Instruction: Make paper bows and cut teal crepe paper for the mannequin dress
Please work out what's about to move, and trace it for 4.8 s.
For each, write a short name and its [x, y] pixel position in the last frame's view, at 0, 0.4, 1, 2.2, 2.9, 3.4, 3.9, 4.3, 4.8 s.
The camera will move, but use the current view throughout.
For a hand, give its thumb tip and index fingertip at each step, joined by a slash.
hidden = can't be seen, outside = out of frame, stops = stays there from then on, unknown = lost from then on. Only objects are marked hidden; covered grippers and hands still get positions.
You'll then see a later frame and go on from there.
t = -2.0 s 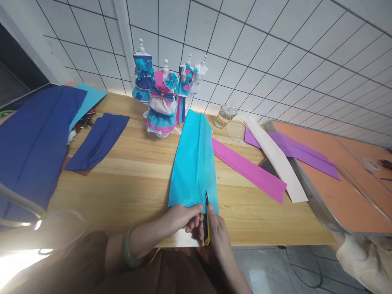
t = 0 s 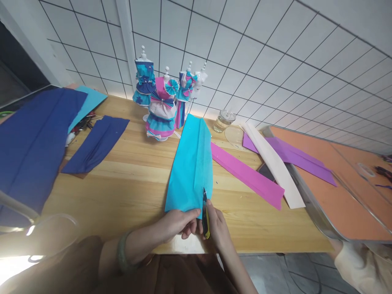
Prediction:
black and yellow thread snips: [205, 215] [205, 214] [205, 213] [206, 206] [205, 200] [205, 201] [206, 201] [205, 194] [205, 191]
right hand: [207, 199]/[200, 230] [208, 198]/[201, 227] [209, 198]/[201, 226] [208, 191]/[203, 218] [207, 187]/[209, 206] [206, 187]/[208, 205] [208, 187]/[206, 206] [207, 180]/[207, 199] [207, 178]/[209, 195]

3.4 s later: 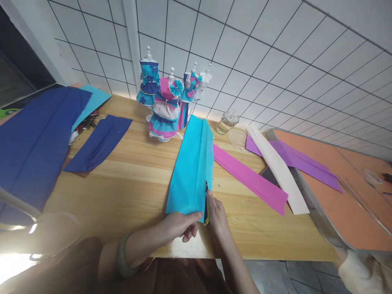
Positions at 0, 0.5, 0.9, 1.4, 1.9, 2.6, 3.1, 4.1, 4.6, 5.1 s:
black and yellow thread snips: [207, 204] [208, 204] [207, 197] [207, 195] [207, 193] [207, 193] [208, 192] [207, 180] [207, 181] [208, 178]
right hand: [208, 191]/[210, 208] [210, 190]/[208, 210] [209, 183]/[209, 202] [210, 181]/[211, 199] [209, 181]/[211, 197] [208, 180]/[211, 197] [210, 179]/[210, 198] [208, 170]/[209, 187] [207, 171]/[210, 186] [209, 167]/[209, 183]

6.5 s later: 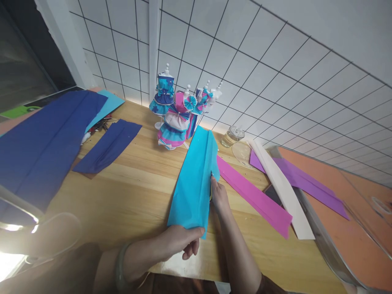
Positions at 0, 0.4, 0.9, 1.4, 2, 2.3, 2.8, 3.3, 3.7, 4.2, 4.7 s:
black and yellow thread snips: [211, 187] [212, 186] [212, 180] [212, 179] [211, 179] [212, 179] [212, 177] [213, 172] stops
right hand: [212, 175]/[209, 190] [214, 174]/[212, 188] [214, 169]/[212, 182] [214, 168]/[210, 181] [214, 167]/[210, 182] [213, 168]/[211, 182] [215, 167]/[211, 182] [214, 162]/[211, 176] stops

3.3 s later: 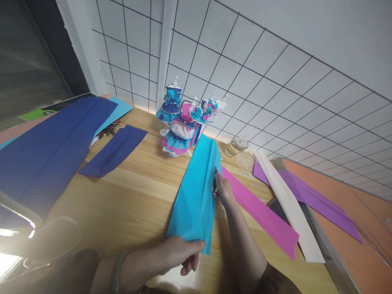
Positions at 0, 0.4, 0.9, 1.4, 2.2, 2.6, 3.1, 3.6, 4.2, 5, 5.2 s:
black and yellow thread snips: [216, 182] [216, 181] [215, 181] [216, 181] [215, 174] [215, 174] [214, 173] [215, 172] [215, 167] stops
right hand: [217, 172]/[214, 186] [217, 171]/[215, 184] [216, 170]/[216, 183] [217, 171]/[214, 185] [218, 164]/[215, 175] [217, 163]/[215, 175] [216, 163]/[216, 175] [218, 162]/[215, 173] [217, 159]/[216, 169] stops

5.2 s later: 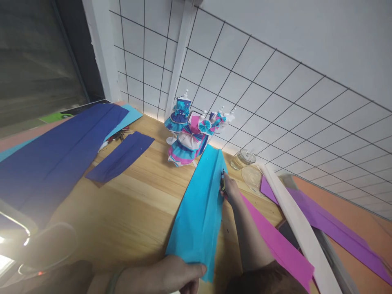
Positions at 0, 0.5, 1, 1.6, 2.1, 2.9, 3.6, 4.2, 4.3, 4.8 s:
teal crepe paper sheet: [200, 206] [202, 206] [207, 214] [202, 209] [186, 200] [160, 187] [157, 187] [174, 185] [180, 189] [184, 191]
black and yellow thread snips: [223, 184] [243, 217] [259, 236] [265, 256] [265, 256] [265, 256] [265, 256] [265, 256] [265, 256] [259, 239]
left hand: [203, 264]/outside [205, 253]/[192, 286] [205, 293]/[199, 286] [182, 209]/[180, 209] unknown
right hand: [224, 173]/[220, 183] [243, 204]/[235, 217] [251, 236]/[256, 243] [238, 242]/[237, 230] [224, 249]/[219, 236] outside [226, 182]/[225, 179] [228, 187]/[231, 179] [234, 198]/[238, 187] [253, 235]/[251, 233]

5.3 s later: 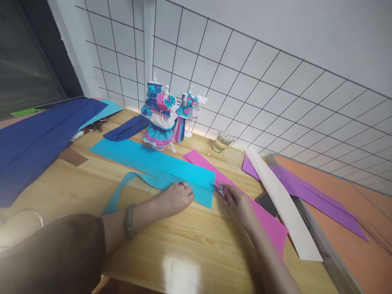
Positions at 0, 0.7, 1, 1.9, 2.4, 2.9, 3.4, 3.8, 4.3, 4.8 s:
black and yellow thread snips: [221, 192] [228, 202] [226, 202] [218, 198] [215, 196] stops
right hand: [228, 190]/[222, 187] [230, 209]/[223, 199] [229, 208]/[220, 197] [222, 207]/[215, 196] stops

